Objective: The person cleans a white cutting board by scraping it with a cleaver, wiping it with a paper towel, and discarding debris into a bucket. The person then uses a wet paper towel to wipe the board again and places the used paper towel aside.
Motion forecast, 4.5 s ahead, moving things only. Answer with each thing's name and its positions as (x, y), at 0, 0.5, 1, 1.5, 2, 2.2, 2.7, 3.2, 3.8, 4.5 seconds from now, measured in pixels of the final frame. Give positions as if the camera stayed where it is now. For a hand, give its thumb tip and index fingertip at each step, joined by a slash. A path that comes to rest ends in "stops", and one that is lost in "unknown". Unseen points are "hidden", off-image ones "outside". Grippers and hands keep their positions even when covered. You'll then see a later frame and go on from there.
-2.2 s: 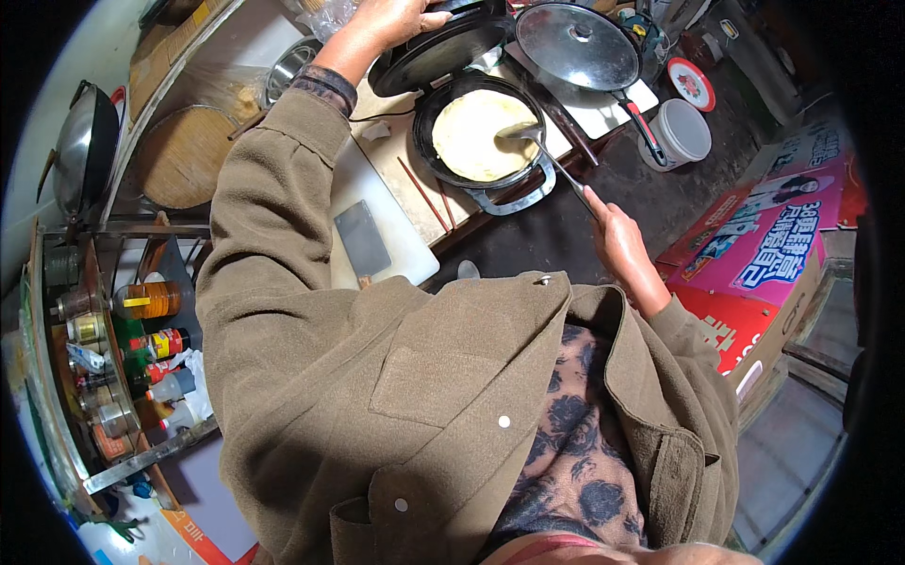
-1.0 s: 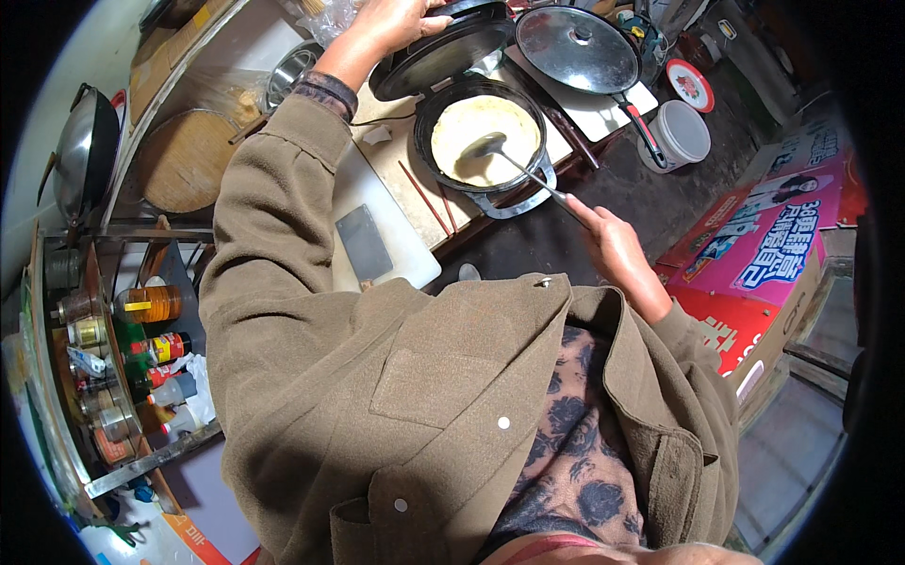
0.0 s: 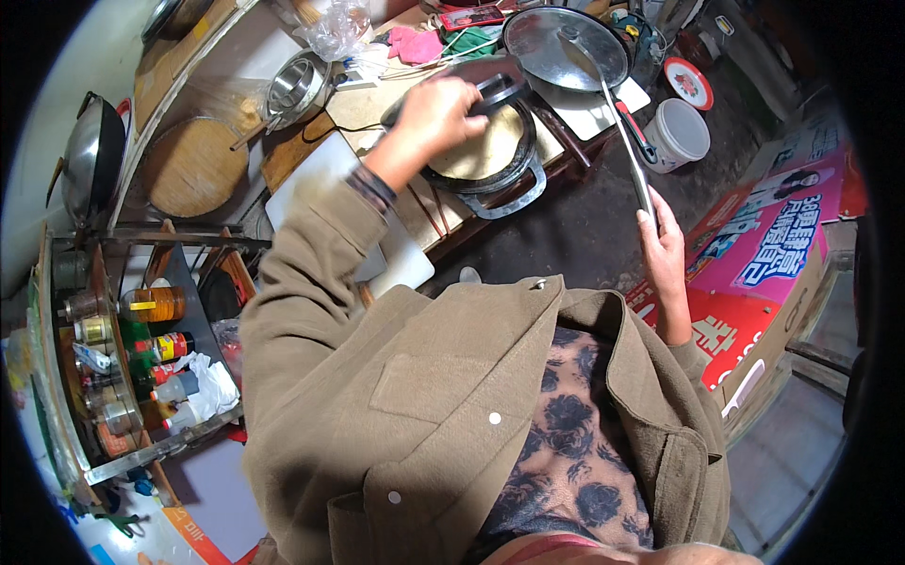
metal spatula: (617, 120) (584, 123) (471, 125) (382, 188) (371, 177) (382, 146) (404, 129) (409, 117) (423, 121) (423, 121)
black electric griddle lid: (460, 93) (470, 132) stops
crumpled white paper towel: (372, 142) (372, 142) (372, 142) (372, 142) (372, 142) (372, 142) (372, 142) (372, 142) (383, 146) (365, 181)
left hand: (481, 123)/(474, 104) (518, 211)/(513, 200) (462, 250)/(458, 251) (356, 321)/(352, 328) (344, 314)/(342, 317) (348, 315)/(345, 322) (349, 334)/(347, 338) (348, 322)/(354, 327) (388, 337)/(381, 335) (390, 326)/(385, 328)
right hand: (641, 212)/(647, 187) (627, 218)/(614, 201) (543, 201)/(514, 219) (413, 226)/(426, 236) (405, 220)/(418, 232) (395, 187)/(411, 195) (403, 163)/(418, 170) (416, 187)/(408, 162) (391, 144)/(393, 140) (375, 178)/(372, 174)

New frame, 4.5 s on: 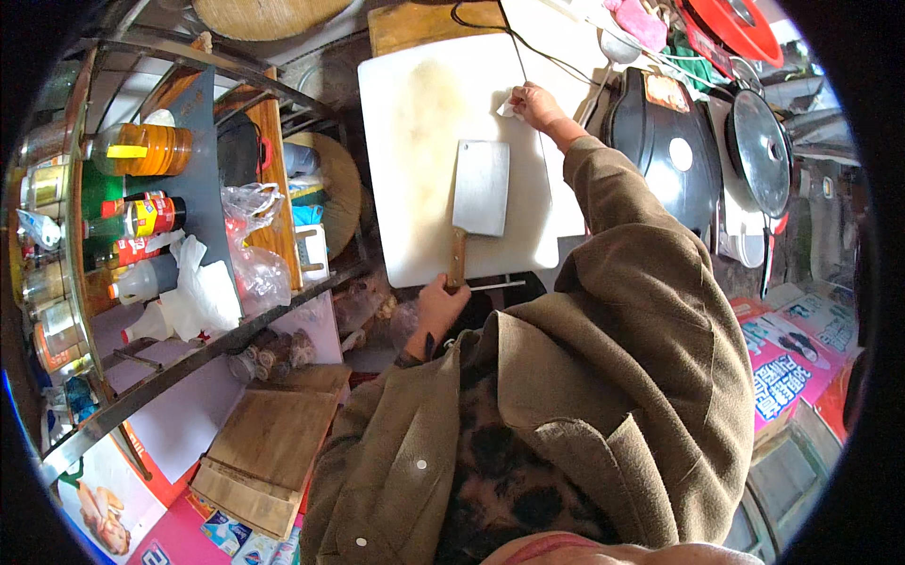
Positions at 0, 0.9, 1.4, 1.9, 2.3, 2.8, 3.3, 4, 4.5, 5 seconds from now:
cleaver with wooden handle: (479, 199) (455, 173) (351, 213) (303, 225) (290, 231) (286, 233) (286, 226) (269, 238) (271, 222) (278, 216)
crumpled white paper towel: (509, 107) (554, 243) (529, 259) (416, 258) (523, 219) (443, 258) (423, 293) (477, 157) (511, 74) (422, 67)
left hand: (467, 287)/(452, 281) (434, 232)/(453, 239) (337, 285)/(368, 268) (297, 306)/(327, 285) (286, 309)/(316, 287) (282, 310)/(311, 288) (281, 307)/(309, 284) (278, 322)/(303, 296) (285, 315)/(311, 292) (295, 313)/(319, 293)
right hand: (515, 108)/(514, 102) (568, 235)/(569, 230) (542, 244)/(543, 238) (438, 250)/(430, 243) (528, 219)/(534, 214) (461, 260)/(463, 255) (441, 275)/(441, 266) (412, 192)/(411, 185) (505, 78)/(510, 73) (419, 78)/(423, 75)

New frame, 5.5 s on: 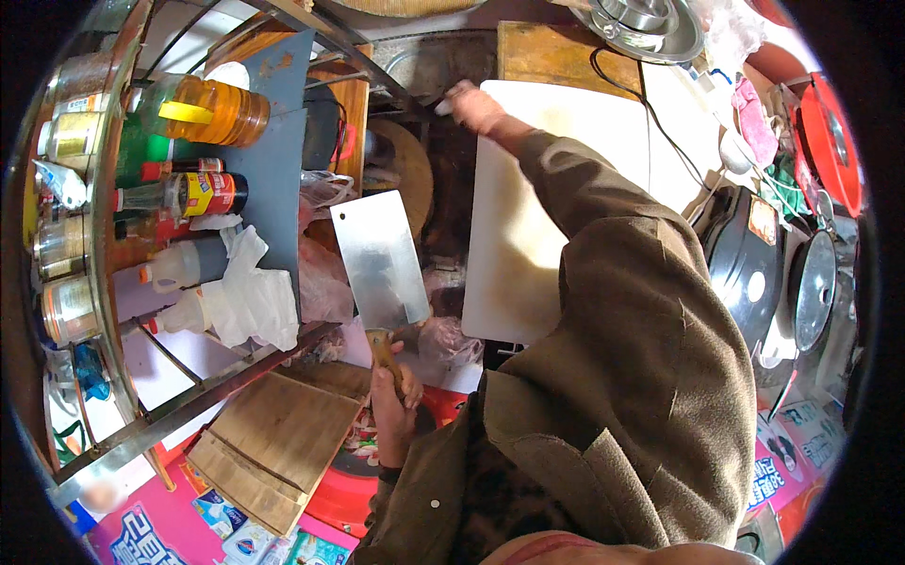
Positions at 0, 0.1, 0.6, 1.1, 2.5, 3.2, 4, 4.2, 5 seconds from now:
cleaver with wooden handle: (380, 273) (379, 276) (377, 257) (458, 212) (609, 209) stops
crumpled white paper towel: (444, 106) (497, 80) (445, 169) hidden (469, 195) stops
left hand: (377, 365)/(397, 347) (377, 367)/(398, 348) (368, 352)/(393, 330) (455, 293)/(450, 275) (440, 333)/(439, 337) (454, 336)/(454, 337) (445, 376)/(446, 376) (468, 379)/(468, 379) (522, 366)/(529, 364)
right hand: (461, 105)/(458, 101) (493, 84)/(495, 80) (455, 169)/(450, 160) (501, 299)/(499, 295) (604, 260)/(604, 271) (558, 379)/(565, 374) (481, 378)/(482, 372) (492, 368)/(493, 363) (511, 324)/(516, 322)

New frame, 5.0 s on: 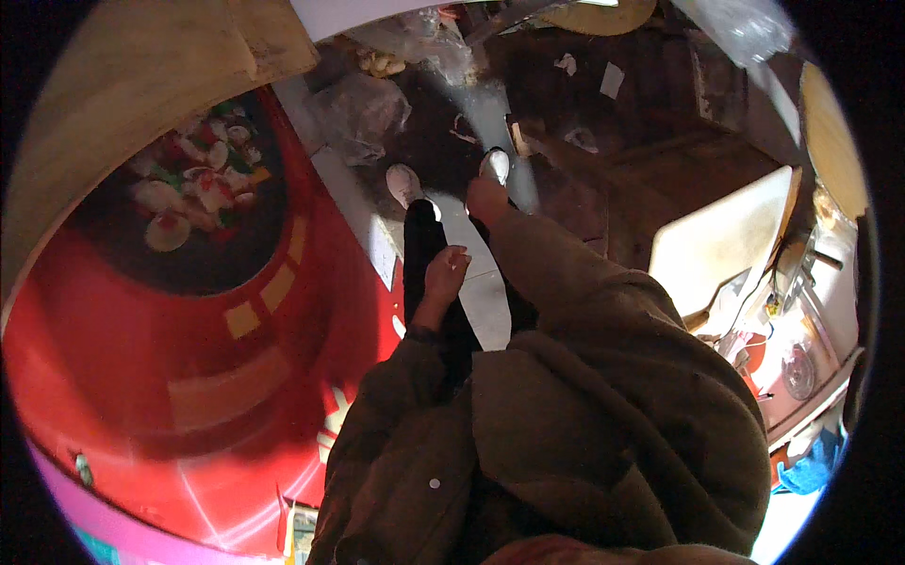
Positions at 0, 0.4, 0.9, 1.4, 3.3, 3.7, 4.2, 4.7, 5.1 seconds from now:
crumpled white paper towel: (566, 64) (566, 64) (566, 64) (566, 64) (487, 234) (541, 337) (488, 385) (484, 396) (498, 408)
left hand: (468, 252)/(466, 254) (479, 232)/(483, 236) (484, 227)/(486, 222) (456, 217)/(459, 207) (407, 231)/(400, 223) (440, 249)/(438, 231) (578, 444)/(572, 439) (598, 518)/(598, 517) (616, 509)/(617, 508)
right hand: (470, 187)/(475, 191) (509, 127)/(517, 127) (559, 95)/(566, 95) (575, 82)/(582, 82) (483, 260)/(481, 252) (507, 342)/(508, 332) (479, 374)/(473, 371) (471, 390)/(467, 385) (484, 403)/(479, 400)

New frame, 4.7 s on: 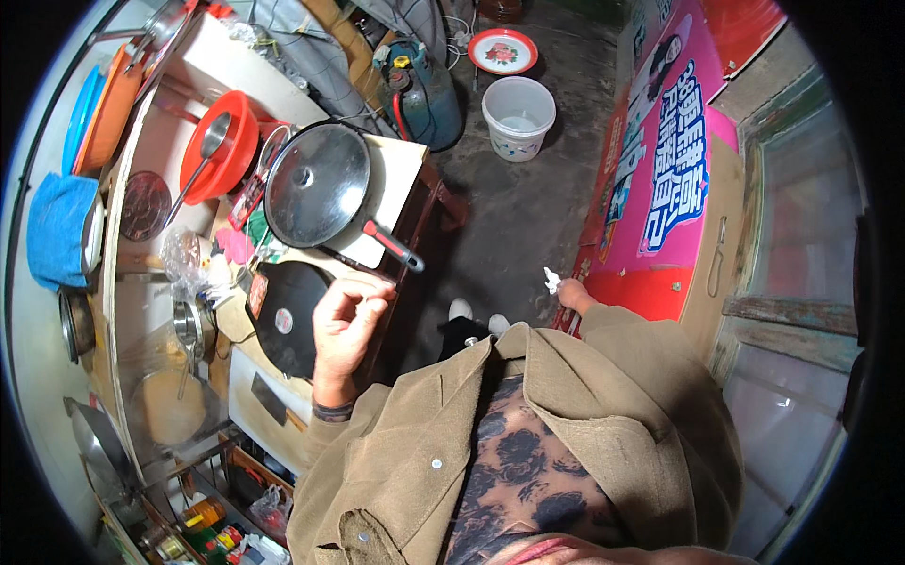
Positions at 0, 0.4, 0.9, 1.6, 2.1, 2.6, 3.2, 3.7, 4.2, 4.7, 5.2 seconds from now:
crumpled white paper towel: (552, 280) (559, 240) (570, 182) (603, 113) (609, 110) (614, 108) (625, 126) (554, 83) (523, 76) (492, 69) (492, 69)
red-rimmed floral enamel tray: (502, 52) (502, 52) (502, 52) (502, 52) (502, 52) (502, 52) (501, 49) (467, 4) (494, 14) (552, 32) (537, 99)
left hand: (379, 294)/(380, 299) (353, 203)/(350, 211) (389, 99)/(382, 96) (464, 40)/(464, 41) (470, 53)/(473, 59) (502, 84)/(509, 97) (503, 74)/(510, 79) (460, 29)/(461, 31) (495, 40)/(501, 45) (555, 56)/(562, 65) (519, 147)/(518, 155)
right hand: (559, 292)/(560, 294) (569, 250)/(572, 252) (580, 180)/(582, 182) (607, 110)/(609, 112) (610, 98)/(613, 101) (619, 100)/(619, 105) (633, 118)/(632, 119) (559, 63)/(556, 65) (535, 29)/(533, 40) (596, 45)/(598, 54) (563, 93)/(569, 100)

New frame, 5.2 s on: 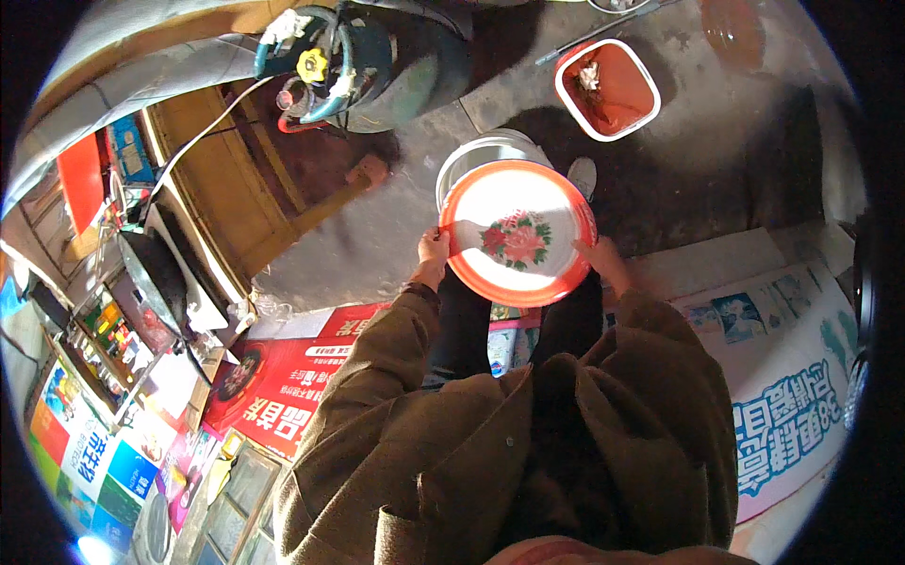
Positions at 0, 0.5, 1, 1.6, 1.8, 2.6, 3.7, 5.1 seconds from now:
red-rimmed floral enamel tray: (518, 233) (505, 206) (496, 205) (446, 204) (419, 199) (387, 206) (387, 206) hidden
white plastic bucket: (485, 155) (485, 155) (485, 134) (415, 139) hidden hidden hidden hidden
left hand: (447, 229)/(445, 226) (439, 213)/(433, 208) (446, 199)/(453, 203) (407, 214)/(417, 214) (384, 210)/(395, 208) (407, 295)/(411, 294) (308, 394)/(314, 388) (270, 340)/(274, 341)
right hand: (575, 241)/(579, 241) (557, 214)/(574, 219) (555, 209)/(560, 203) (519, 194)/(524, 191) (493, 183)/(499, 182) (579, 199)/(587, 199) (321, 382)/(327, 380) (303, 265)/(306, 256)

